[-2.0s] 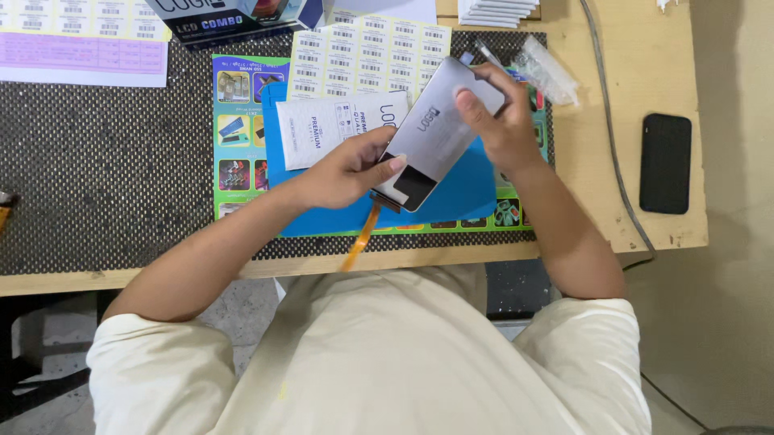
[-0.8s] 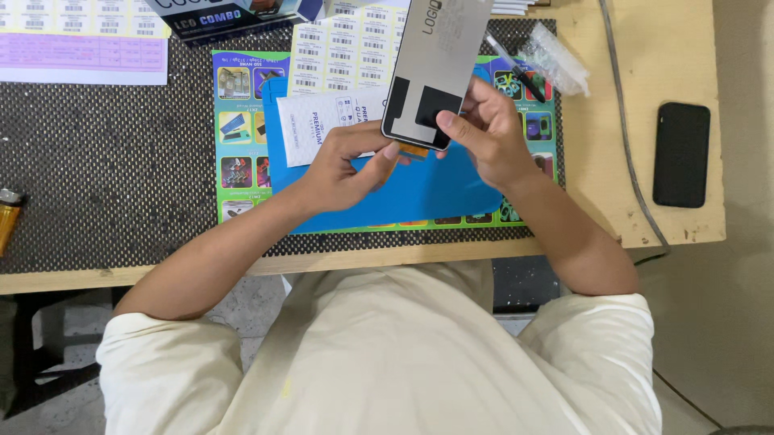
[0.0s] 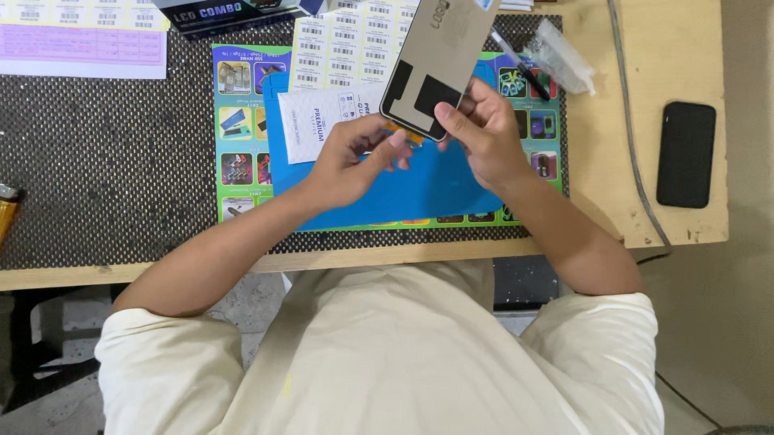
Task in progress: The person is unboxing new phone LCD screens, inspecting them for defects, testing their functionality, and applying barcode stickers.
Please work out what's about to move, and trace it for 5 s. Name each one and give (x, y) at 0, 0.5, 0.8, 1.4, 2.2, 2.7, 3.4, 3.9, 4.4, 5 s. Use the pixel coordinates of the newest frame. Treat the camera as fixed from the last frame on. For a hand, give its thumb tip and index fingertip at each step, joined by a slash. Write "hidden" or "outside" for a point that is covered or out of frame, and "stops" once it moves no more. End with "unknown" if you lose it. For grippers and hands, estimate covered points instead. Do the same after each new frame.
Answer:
phone LCD screen with orange flex cable: (440, 58) (519, 22) (503, 25) (413, 75) (399, 117) (394, 143) (385, 110) (404, 105) (395, 99) (426, 186)
left hand: (403, 145)/(411, 156) (418, 178)/(427, 127) (420, 199)/(434, 185) (409, 181)/(414, 167) (404, 160)/(413, 144) (402, 180)/(396, 164) (375, 130)/(379, 76) (387, 157)/(394, 84) (392, 158)/(388, 87) (409, 172)/(426, 184)
right hand: (441, 116)/(436, 85) (521, 58)/(517, 39) (509, 57)/(506, 53) (424, 134)/(438, 143) (434, 132)/(411, 150) (414, 201)/(435, 160) (427, 203)/(431, 186) (393, 185)/(404, 167) (408, 185)/(408, 165) (407, 193)/(417, 186)

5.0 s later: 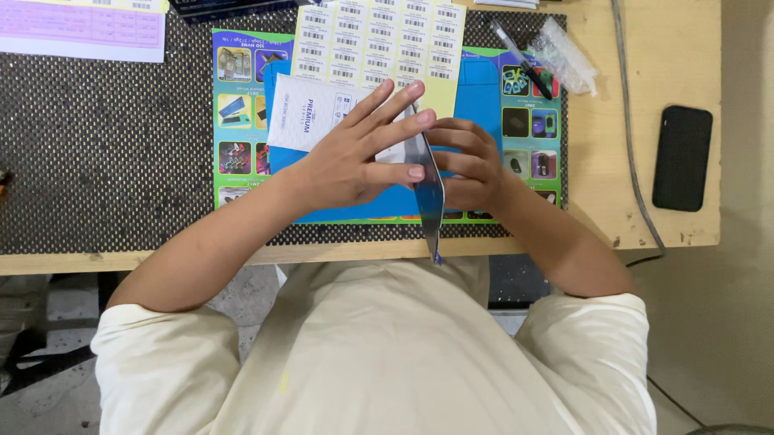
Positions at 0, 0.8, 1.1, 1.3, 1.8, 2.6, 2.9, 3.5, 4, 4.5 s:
phone LCD screen with orange flex cable: (428, 181) (402, 89) (406, 111) (400, 113) (412, 144) (416, 111) (442, 86) (436, 99) (429, 108) (413, 120)
left hand: (411, 166)/(429, 179) (384, 114)/(389, 83) (400, 129)/(419, 135) (400, 142)/(433, 129) (408, 158)/(436, 128) (399, 133)/(411, 144) (414, 147)/(410, 124) (394, 133)/(387, 166) (390, 133)/(387, 172) (394, 128)/(359, 151)
right hand: (409, 188)/(419, 181) (425, 153)/(445, 81) (406, 173)/(416, 96) (402, 174)/(409, 98) (410, 194)/(414, 168) (438, 115)/(437, 84) (462, 86)/(458, 72) (456, 94)/(450, 84) (451, 104)/(441, 75) (433, 117)/(424, 107)

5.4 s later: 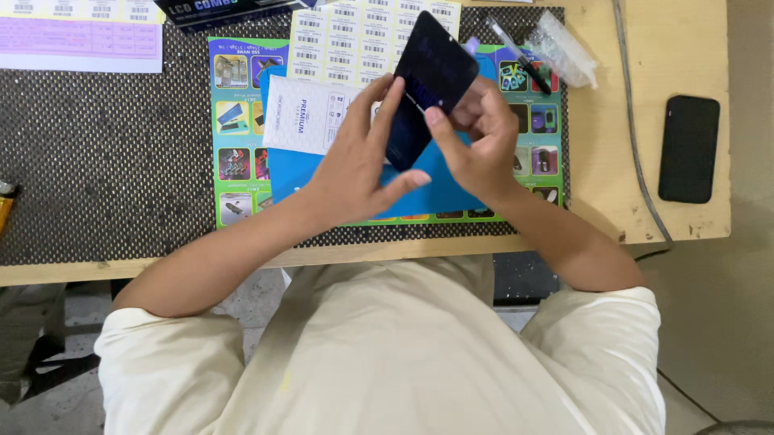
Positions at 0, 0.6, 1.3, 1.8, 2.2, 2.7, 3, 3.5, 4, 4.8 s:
phone LCD screen with orange flex cable: (428, 91) (366, 73) (379, 77) (379, 77) (399, 85) (413, 97) (384, 99) (361, 91) (372, 106) (371, 138)
black and clear pen: (519, 56) (519, 56) (519, 56) (519, 56) (519, 56) (519, 56) (519, 56) (515, 48) (515, 81) (442, 118)
small white barcode sticker: (432, 70) (432, 70) (432, 70) (438, 71) (428, 101) (409, 125) (394, 128) (373, 113) (387, 123) (376, 140)
left hand: (426, 183)/(403, 90) (377, 108)/(335, 57) (391, 121)/(370, 72) (391, 123)/(371, 73) (404, 143)/(388, 81) (420, 161)/(403, 100) (385, 116)/(379, 88) (350, 88)/(357, 69) (367, 104)/(347, 83) (372, 151)/(359, 99)
right hand: (435, 118)/(450, 86) (440, 79)/(441, 76) (432, 72)/(427, 65) (448, 81)/(438, 68) (435, 103)/(426, 101) (402, 132)/(458, 101) (406, 143)/(410, 110) (508, 70)/(519, 48) (480, 80)/(493, 79) (386, 124)/(403, 133)

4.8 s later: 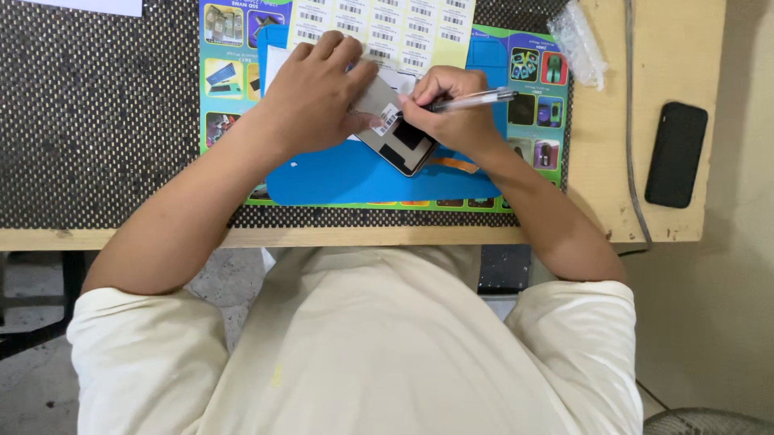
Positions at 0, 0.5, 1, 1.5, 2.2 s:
black and clear pen: (460, 103) (458, 97) (457, 99) (458, 98) (476, 90)
right hand: (399, 103)/(416, 115) (402, 99)/(419, 115) (403, 99)/(423, 115) (404, 95)/(424, 114) (422, 90)/(442, 106)

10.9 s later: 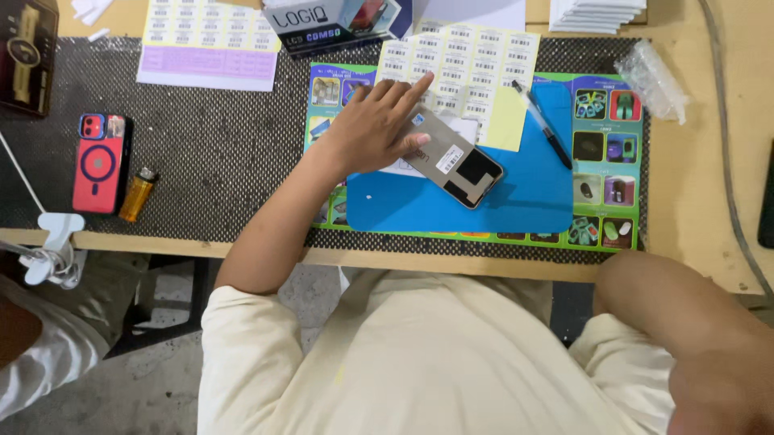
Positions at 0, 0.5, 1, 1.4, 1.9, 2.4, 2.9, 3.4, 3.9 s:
phone LCD screen with orange flex cable: (443, 153) (441, 153) (438, 154) (440, 157) (457, 161) (558, 74) (548, 52) (544, 54) hidden
white LOGIQ pouch: (414, 143) (414, 143) (414, 143) (414, 143) (414, 143) (407, 136) (409, 112) stops
small white barcode sticker: (450, 158) (448, 156) (446, 158) (450, 160) (469, 178) (548, 81) (528, 64) (524, 64) hidden
left hand: (429, 145)/(429, 81) (422, 135)/(429, 91) (411, 185)/(417, 105) (408, 190)/(413, 114) (441, 159)/(446, 89) (442, 184)/(444, 103) (458, 140)/(424, 61) (458, 141)/(421, 60) (457, 142)/(430, 70)

